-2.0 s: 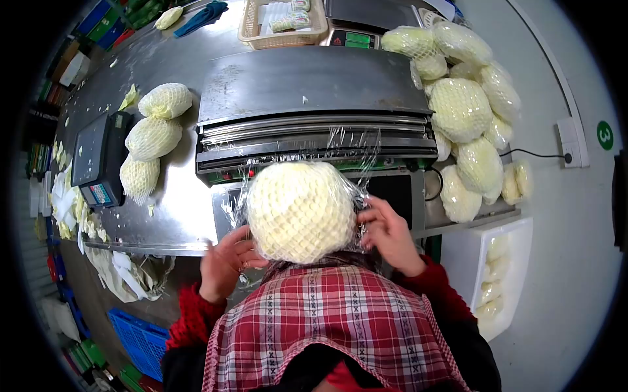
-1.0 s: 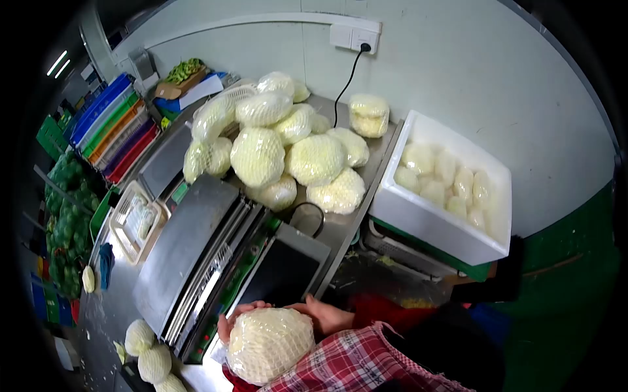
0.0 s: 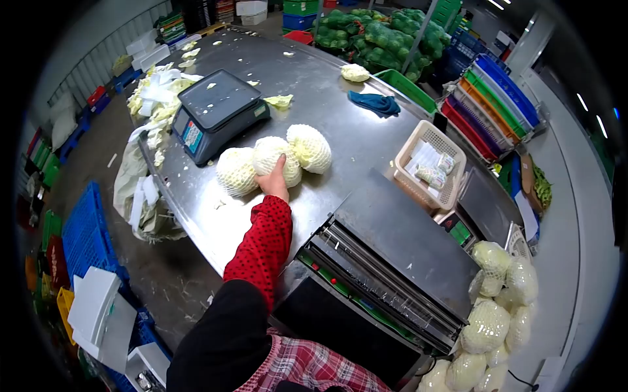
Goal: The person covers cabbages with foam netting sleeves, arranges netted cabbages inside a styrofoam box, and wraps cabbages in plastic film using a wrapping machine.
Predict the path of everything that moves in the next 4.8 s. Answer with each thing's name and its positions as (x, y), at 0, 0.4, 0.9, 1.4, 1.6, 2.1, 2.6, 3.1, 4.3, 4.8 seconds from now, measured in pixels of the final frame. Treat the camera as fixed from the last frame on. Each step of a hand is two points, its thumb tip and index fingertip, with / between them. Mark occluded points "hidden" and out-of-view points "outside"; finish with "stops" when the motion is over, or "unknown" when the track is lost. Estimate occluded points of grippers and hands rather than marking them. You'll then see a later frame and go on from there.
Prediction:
cabbage in foam net: (276, 160) (274, 173) (283, 158) (421, 247) (426, 248) (426, 248) (427, 245) (346, 334) (362, 364) (506, 377)
left hand: (283, 157)/(265, 160) (264, 174)/(249, 175) (258, 161)/(277, 151) (419, 214)/(404, 207) (348, 243)/(324, 232) (401, 201)/(400, 231) (403, 219)/(430, 216) (304, 333)/(314, 326) (394, 334)/(400, 346) (308, 186)/(300, 189)
right hand: (495, 390)/(486, 391) outside (473, 379)/(474, 373) (444, 260)/(457, 251) (443, 314)/(442, 322) (500, 322)/(492, 332) (442, 265)/(455, 245) (395, 360)/(377, 352) (384, 375)/(382, 360) (510, 388)/(505, 384)

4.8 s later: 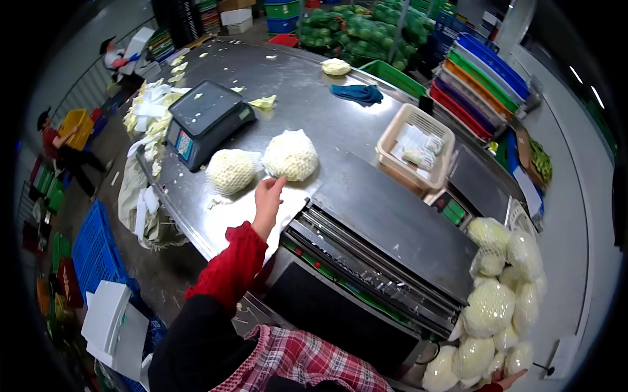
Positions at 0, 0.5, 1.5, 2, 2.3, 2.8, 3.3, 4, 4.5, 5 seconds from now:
cabbage in foam net: (290, 156) (321, 173) (403, 222) (403, 222) (405, 222) (369, 299) (323, 326) (295, 370) (539, 326) (520, 359)

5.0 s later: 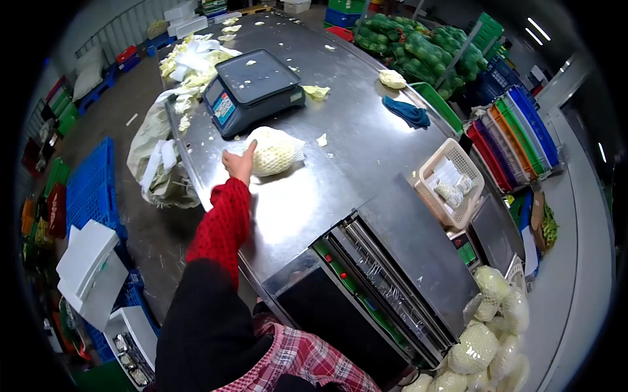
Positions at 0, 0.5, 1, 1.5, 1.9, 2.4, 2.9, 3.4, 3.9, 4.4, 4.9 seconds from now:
cabbage in foam net: (276, 160) (280, 165) (432, 248) (436, 266) (436, 266) (438, 262) (329, 330) (283, 336) (297, 347) (499, 379) outside

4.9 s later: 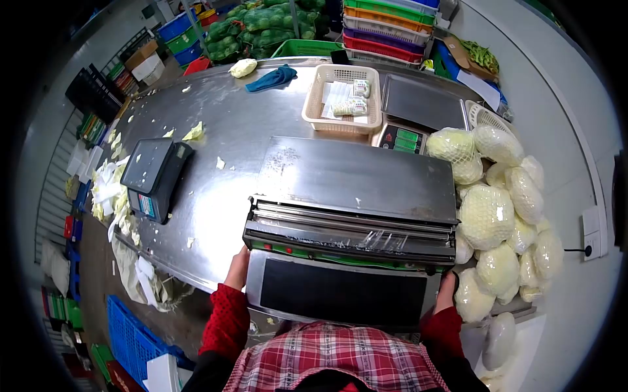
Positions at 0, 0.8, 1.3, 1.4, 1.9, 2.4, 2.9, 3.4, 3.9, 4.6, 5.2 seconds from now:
cabbage in foam net: (499, 340) (499, 340) (499, 340) (499, 340) (359, 330) (364, 327) outside (405, 312) (387, 294) (377, 282) (377, 282)
film wrapping machine: (351, 225) (253, 213) (316, 283) stops
left hand: (245, 246)/(258, 252) (173, 230)/(163, 222) (347, 334)/(365, 326) (343, 334)/(365, 327) (315, 298)/(329, 279) (317, 306)/(330, 285) outside/(385, 377) (384, 272)/(381, 267) (371, 272)/(362, 251) outside outside
right hand: (447, 264)/(438, 259) (334, 236)/(328, 241) (369, 348)/(369, 346) (357, 370)/(355, 369) (351, 323)/(350, 333) (354, 317)/(352, 327) (356, 389)/outside (373, 304)/(384, 297) outside outside outside

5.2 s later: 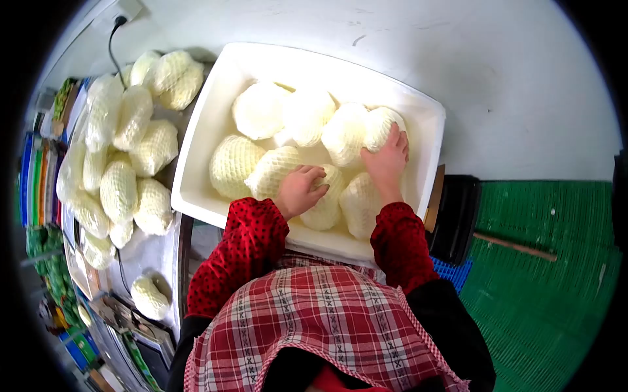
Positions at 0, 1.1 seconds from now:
left hand: (325, 186)/(323, 175) (124, 288)/(121, 285)
right hand: (365, 149)/(396, 124) (156, 265)/(149, 260)

